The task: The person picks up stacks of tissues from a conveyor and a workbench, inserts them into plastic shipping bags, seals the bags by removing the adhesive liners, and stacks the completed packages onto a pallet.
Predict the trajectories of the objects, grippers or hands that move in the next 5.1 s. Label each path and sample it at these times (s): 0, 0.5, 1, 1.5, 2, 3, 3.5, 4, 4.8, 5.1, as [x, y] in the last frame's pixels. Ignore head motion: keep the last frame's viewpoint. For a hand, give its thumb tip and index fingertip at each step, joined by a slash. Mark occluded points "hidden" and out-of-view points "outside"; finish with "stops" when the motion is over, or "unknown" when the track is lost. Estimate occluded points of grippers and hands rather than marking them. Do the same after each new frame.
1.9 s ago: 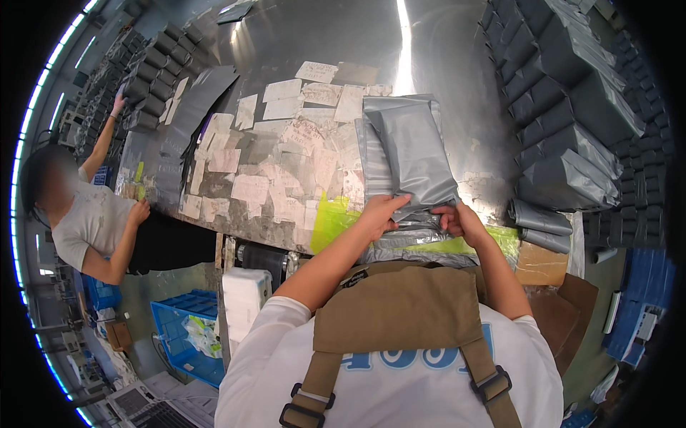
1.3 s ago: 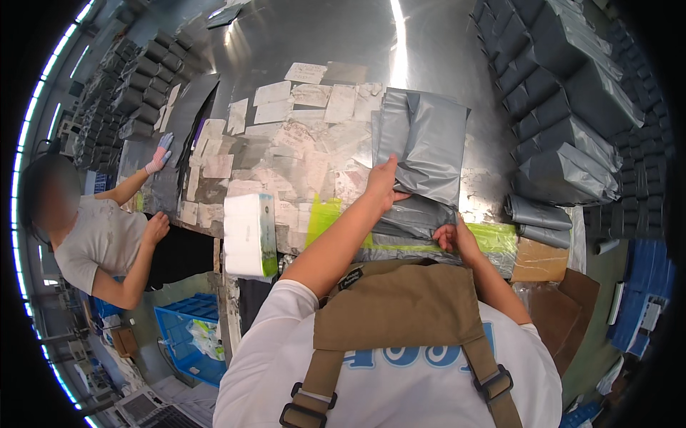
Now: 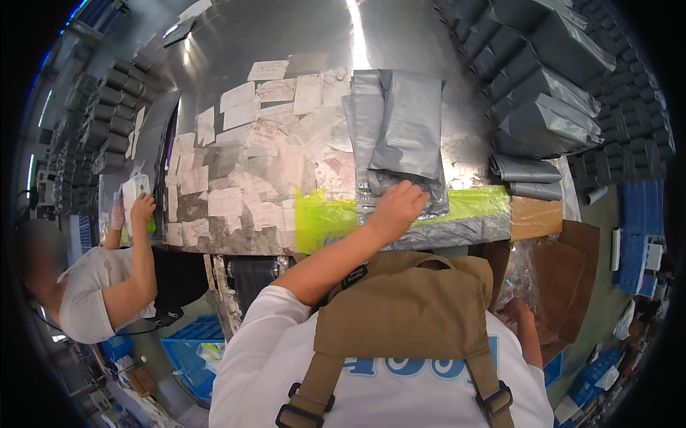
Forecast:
filled gray shipping bag: [411, 131] [410, 130] [406, 128] [404, 131] [409, 143] [408, 141] [407, 146] [409, 144] [417, 135] [417, 119]
thin adhesive liner strip: [507, 299] [513, 286] hidden hidden hidden hidden hidden hidden hidden hidden
left hand: [419, 205]/[425, 192] [416, 195]/[422, 186] [414, 191]/[416, 187] [415, 197]/[417, 191] [411, 221]/[420, 209] [404, 221]/[406, 214] [348, 202]/[370, 189] [356, 183]/[370, 174] [378, 143]/[375, 134] [380, 134]/[381, 111]
right hand: [503, 316]/[510, 310] [509, 287]/[510, 285] [468, 193]/[470, 189] [427, 180]/[432, 189] [440, 192]/[445, 199] [435, 197]/[424, 183] [450, 214]/[436, 207] [441, 211]/[437, 203] [453, 149]/[460, 142] [453, 126]/[453, 113]

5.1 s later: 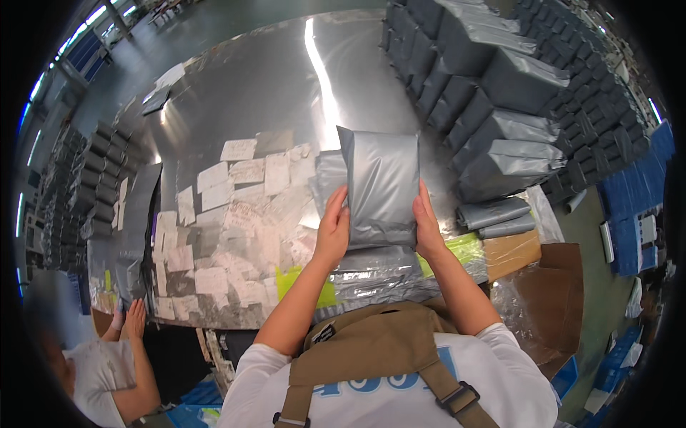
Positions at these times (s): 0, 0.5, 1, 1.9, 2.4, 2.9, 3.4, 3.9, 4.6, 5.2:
filled gray shipping bag: [382, 188] [541, 112] [508, 175] stops
left hand: [347, 211]/[346, 188] [493, 204]/[484, 178] [293, 281]/[286, 273] [350, 313]/[349, 302] [361, 309]/[359, 301] [308, 358]/[302, 349] outside outside/[255, 418] outside [239, 387]/[230, 387]
right hand: [414, 193]/[415, 177] [576, 134]/[560, 84] [538, 166]/[553, 148] [392, 234]/[385, 225] [466, 407]/[419, 417] outside [344, 383]/[357, 367] [330, 306]/[344, 306] [321, 308]/[324, 306] [317, 317]/[325, 314]

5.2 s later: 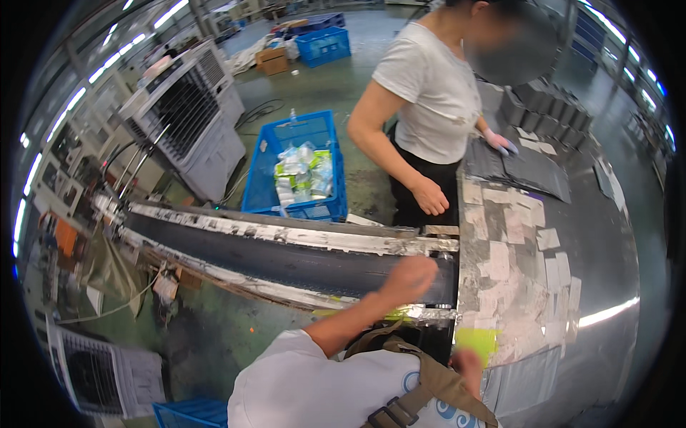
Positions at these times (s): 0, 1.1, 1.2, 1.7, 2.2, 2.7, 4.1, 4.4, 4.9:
left hand: [431, 277]/[434, 268] [451, 406]/[462, 415] [451, 405]/[463, 412] [453, 405]/[460, 411] [464, 420]/[469, 422] [452, 416]/[455, 416] [460, 414]/[470, 419] [459, 412]/[467, 415] [461, 408]/[468, 412]
right hand: [456, 357]/[454, 362] [467, 421]/[476, 422] [470, 423]/[477, 425] [462, 427]/[464, 426] [469, 420]/[466, 422] [477, 414]/[476, 417] [489, 423]/[490, 422] [491, 422]/[491, 422] [495, 421]/[494, 421]

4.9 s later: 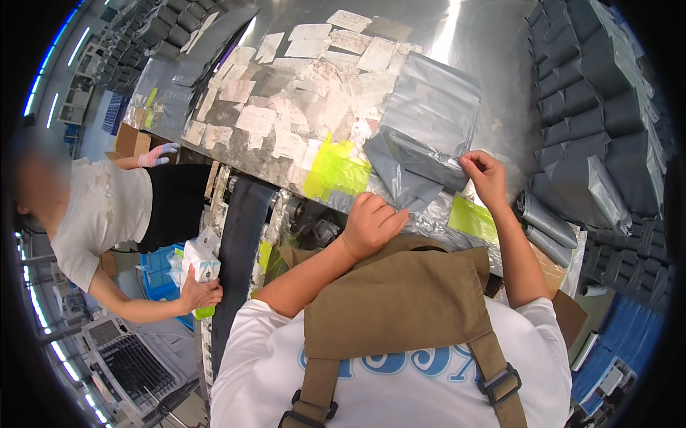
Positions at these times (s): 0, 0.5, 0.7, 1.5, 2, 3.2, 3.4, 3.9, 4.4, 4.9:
empty gray shipping bag: [427, 128] [427, 128] [431, 127] [428, 129] [424, 132] [372, 160] [353, 153] [210, 100] [317, 74] [366, 95]
empty gray shipping bag: hidden hidden hidden hidden hidden [434, 143] [431, 142] [410, 144] [399, 154] [390, 172]
left hand: [402, 218]/[408, 213] [402, 220]/[406, 212] [404, 222]/[410, 215] [373, 187]/[365, 198] [376, 185]/[374, 194] [318, 190]/[320, 191] [281, 178]/[287, 170] [128, 182]/[133, 159] [231, 116]/[243, 95] [307, 99]/[319, 85]
right hand: [462, 161]/[461, 161] [448, 172]/[448, 171] [444, 171]/[445, 170] [442, 192]/[442, 190] [390, 169]/[399, 157] [463, 127]/[468, 127] [457, 122]/[463, 124] [357, 185]/[362, 175] [426, 157]/[442, 137] [437, 134]/[413, 139]

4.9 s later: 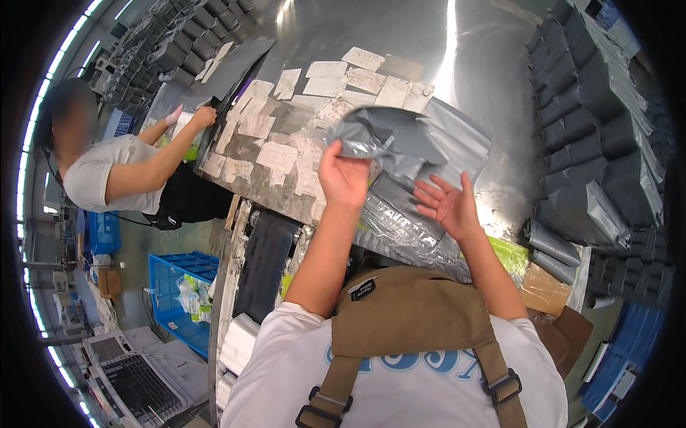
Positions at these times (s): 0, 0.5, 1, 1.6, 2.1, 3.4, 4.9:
empty gray shipping bag: [388, 139] [411, 165] [416, 166] [413, 169] [415, 167] [407, 158] [406, 157]
left hand: [334, 142]/[345, 128] [363, 210]/[359, 204] [392, 228]/[398, 219] [405, 235]/[406, 221] [407, 238]/[413, 232] [414, 190]/[417, 175] [425, 194]/[415, 168]
right hand: [451, 173]/[428, 177] [435, 190]/[440, 170] [442, 191]/[443, 182] [439, 196]/[438, 185] [443, 182]/[443, 179] [425, 216]/[427, 223] [427, 219]/[431, 226]

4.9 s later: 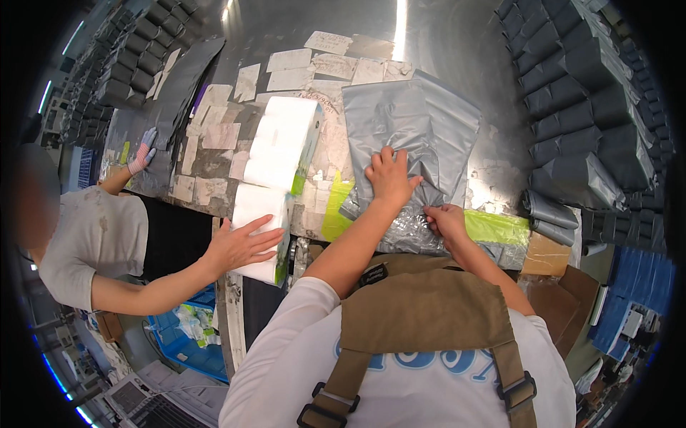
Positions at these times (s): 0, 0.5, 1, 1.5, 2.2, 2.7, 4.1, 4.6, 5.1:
white and green tissue pack: [284, 143] [284, 143] [284, 143] [284, 143] [284, 143] [284, 143] [284, 143] [284, 143] [291, 118]
left hand: [418, 180]/[404, 154] [417, 178]/[402, 152] [416, 176]/[400, 151] [416, 176]/[397, 151] [413, 175]/[397, 151] [414, 175]/[398, 150] [372, 193]/[372, 173] [337, 167]/[332, 149] [288, 130]/[273, 130]
right hand: [425, 207]/[430, 212] [429, 208]/[428, 218] [428, 214]/[429, 219] [423, 202]/[423, 211] [424, 207]/[425, 213] [432, 200]/[433, 208] [455, 208]/[450, 204] [445, 208]/[444, 202] [349, 145]/[359, 126]

